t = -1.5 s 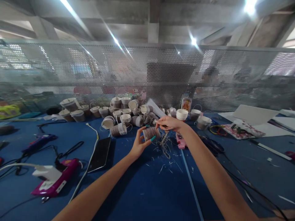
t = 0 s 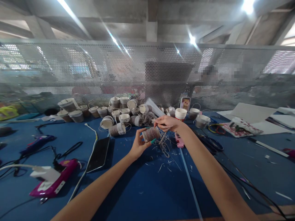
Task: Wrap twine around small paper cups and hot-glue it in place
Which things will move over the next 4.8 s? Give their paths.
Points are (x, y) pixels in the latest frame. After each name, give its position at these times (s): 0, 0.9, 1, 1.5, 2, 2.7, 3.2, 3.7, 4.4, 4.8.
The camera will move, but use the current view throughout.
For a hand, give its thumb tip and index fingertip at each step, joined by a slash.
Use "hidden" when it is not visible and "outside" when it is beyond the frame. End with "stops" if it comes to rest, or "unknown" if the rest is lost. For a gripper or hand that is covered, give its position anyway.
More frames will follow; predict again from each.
twine-wrapped paper cup: (150, 134) (152, 136) (153, 136) (153, 137) (153, 136) (145, 132) (145, 132) (148, 133) stops
pink hot glue gun: (179, 141) (179, 141) (179, 141) (179, 141) (179, 141) (179, 141) (180, 140) (182, 130) (177, 137) (176, 138)
left hand: (152, 142)/(146, 131) (153, 145)/(148, 133) (153, 146)/(148, 133) (152, 146)/(148, 135) (153, 146)/(148, 131) (149, 139)/(141, 127) (147, 140)/(140, 127) (150, 142)/(143, 128) stops
right hand: (154, 120)/(155, 127) (156, 122)/(156, 126) (156, 122)/(157, 125) (156, 122)/(157, 126) (155, 119)/(158, 127) (173, 132)/(165, 129) (185, 146)/(182, 138) (180, 133)/(178, 138) (174, 141)/(171, 146) (174, 141)/(172, 147)

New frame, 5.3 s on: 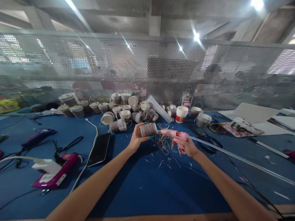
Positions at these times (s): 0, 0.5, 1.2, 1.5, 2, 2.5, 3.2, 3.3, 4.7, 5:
pink hot glue gun: (177, 136) (177, 136) (178, 136) (178, 135) (179, 135) (179, 135) (181, 131) (181, 133) (182, 138) (182, 138)
right hand: (174, 139)/(175, 146) (174, 140)/(175, 146) (174, 139)/(175, 145) (175, 139)/(176, 145) (175, 139)/(177, 145) (175, 138)/(176, 144) (182, 135)/(183, 133) (184, 137)/(183, 133) (163, 138)/(166, 147) (160, 136)/(170, 143)

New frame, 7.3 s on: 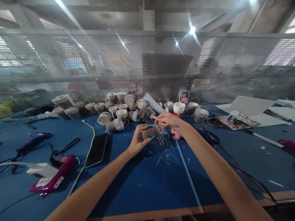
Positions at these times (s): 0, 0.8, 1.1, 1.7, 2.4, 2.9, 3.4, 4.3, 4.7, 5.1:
right hand: (153, 118)/(156, 125) (153, 118)/(154, 125) (153, 118)/(154, 126) (153, 120)/(155, 127) (156, 119)/(158, 126) (158, 118)/(163, 126) (155, 118)/(158, 124) (156, 120)/(155, 123) stops

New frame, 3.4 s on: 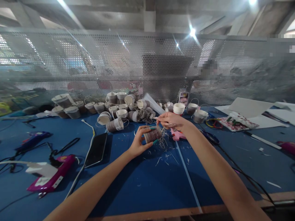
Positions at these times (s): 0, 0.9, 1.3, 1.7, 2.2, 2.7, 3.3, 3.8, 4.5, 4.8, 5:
twine-wrapped paper cup: (153, 135) (152, 134) (152, 133) (152, 133) (151, 133) (147, 130) (141, 127) (143, 129) (146, 130) stops
pink hot glue gun: (177, 134) (177, 134) (177, 134) (177, 134) (177, 134) (177, 134) (177, 134) (177, 134) (179, 127) (176, 132) (175, 132)
left hand: (153, 143)/(151, 131) (152, 144)/(150, 132) (152, 144)/(149, 132) (152, 143)/(149, 132) (152, 140)/(148, 128) (150, 138)/(144, 125) (145, 134)/(138, 122) (147, 135)/(139, 123) (149, 139)/(143, 124) stops
right hand: (156, 118)/(158, 125) (156, 120)/(155, 123) (156, 119)/(155, 122) (155, 119)/(155, 123) (159, 118)/(159, 124) (160, 118)/(159, 123) (165, 158)/(155, 152) (187, 141)/(184, 132) (175, 130)/(173, 132) (172, 136)/(171, 140) (172, 137)/(170, 140)

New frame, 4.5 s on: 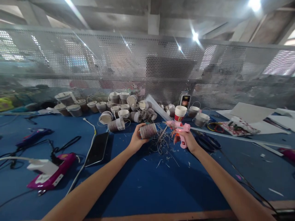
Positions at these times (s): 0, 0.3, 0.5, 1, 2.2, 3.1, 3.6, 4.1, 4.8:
pink hot glue gun: (181, 129) (178, 134) stops
right hand: (177, 132)/(175, 134) (174, 138)/(173, 142) (174, 139)/(172, 142) (173, 140)/(173, 143) (174, 141)/(174, 145) stops

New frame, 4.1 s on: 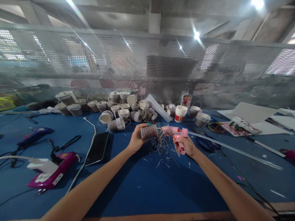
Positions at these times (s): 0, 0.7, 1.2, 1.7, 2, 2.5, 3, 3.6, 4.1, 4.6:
loose grey-brown twine: (161, 142) (161, 142) (161, 142) (159, 146) (161, 143) (162, 136) stops
left hand: (150, 140)/(147, 127) (149, 139)/(145, 126) (148, 139)/(144, 125) (150, 140)/(144, 124) (149, 137)/(143, 123) (147, 131)/(143, 124) (150, 133)/(145, 125) (151, 136)/(147, 126) stops
right hand: (175, 140)/(175, 143) (175, 140)/(176, 144) (182, 139)/(182, 134) (156, 139)/(157, 141) (157, 134)/(164, 142) (155, 122)/(162, 130) (152, 118)/(157, 125) stops

